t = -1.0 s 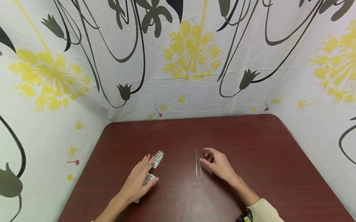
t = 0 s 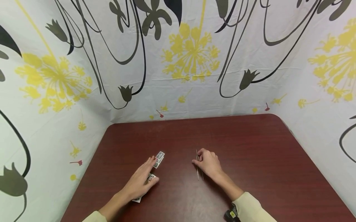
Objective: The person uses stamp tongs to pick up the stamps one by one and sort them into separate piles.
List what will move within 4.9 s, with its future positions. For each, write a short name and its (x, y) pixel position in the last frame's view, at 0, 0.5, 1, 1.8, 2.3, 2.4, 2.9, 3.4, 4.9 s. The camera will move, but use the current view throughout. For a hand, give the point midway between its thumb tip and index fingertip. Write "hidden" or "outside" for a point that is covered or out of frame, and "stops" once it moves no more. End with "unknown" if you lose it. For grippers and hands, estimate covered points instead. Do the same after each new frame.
metal stamp tongs: (199, 165) (198, 165) (199, 164) (194, 162) (190, 159) (190, 158) (188, 155) (185, 151) (177, 146)
right hand: (198, 158) (200, 159) (200, 159) (195, 156) (194, 152) (193, 152) (193, 151) (191, 148) (183, 144)

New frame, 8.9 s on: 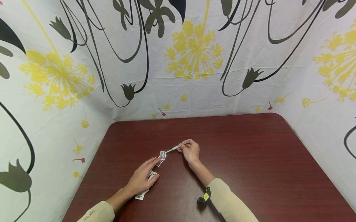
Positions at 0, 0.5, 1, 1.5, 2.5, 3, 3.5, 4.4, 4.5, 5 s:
metal stamp tongs: (178, 146) (178, 146) (183, 142) (199, 137) (220, 131) (220, 129) (220, 129) (218, 129) stops
black-and-white postage stamp: (163, 155) (163, 154) (168, 151) (183, 148) (206, 143) stops
right hand: (184, 145) (184, 143) (189, 140) (205, 135) (225, 128) (226, 127) (225, 126) (223, 127) (221, 128) (220, 129)

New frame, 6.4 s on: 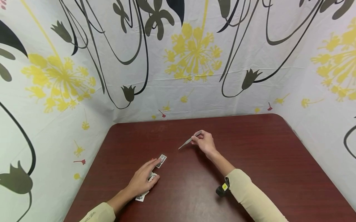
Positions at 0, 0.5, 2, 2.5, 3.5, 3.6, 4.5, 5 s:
metal stamp tongs: (190, 140) (180, 145) (176, 146) (176, 146) (178, 144) (180, 143) (214, 134) (226, 133)
black-and-white postage stamp: (163, 158) (163, 158) (162, 158) (161, 158) (163, 154) (165, 153) (198, 145) (210, 143)
right hand: (196, 137) (186, 142) (180, 143) (180, 143) (183, 142) (185, 140) (219, 132) (232, 131)

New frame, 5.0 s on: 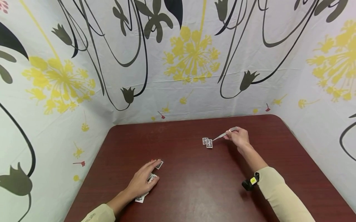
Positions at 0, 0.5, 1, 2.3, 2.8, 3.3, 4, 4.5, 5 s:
metal stamp tongs: (225, 134) (223, 134) (223, 134) (225, 130) (203, 136) (182, 149) (176, 149) (174, 151) (172, 150)
right hand: (230, 132) (229, 131) (229, 131) (231, 127) (210, 133) (188, 145) (182, 146) (180, 147) (177, 147)

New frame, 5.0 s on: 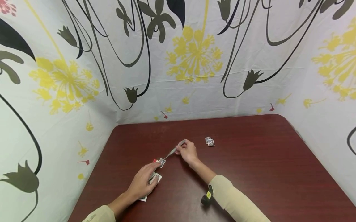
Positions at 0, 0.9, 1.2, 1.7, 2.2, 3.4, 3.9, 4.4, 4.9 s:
metal stamp tongs: (175, 149) (175, 150) (175, 150) (175, 151) (174, 149) (176, 149) (186, 143) (210, 138) (229, 136)
black-and-white postage stamp: (162, 163) (162, 163) (162, 163) (162, 163) (161, 162) (163, 160) (170, 153) (195, 149) (214, 147)
right hand: (180, 146) (180, 146) (180, 147) (180, 147) (179, 146) (182, 146) (191, 140) (216, 135) (234, 133)

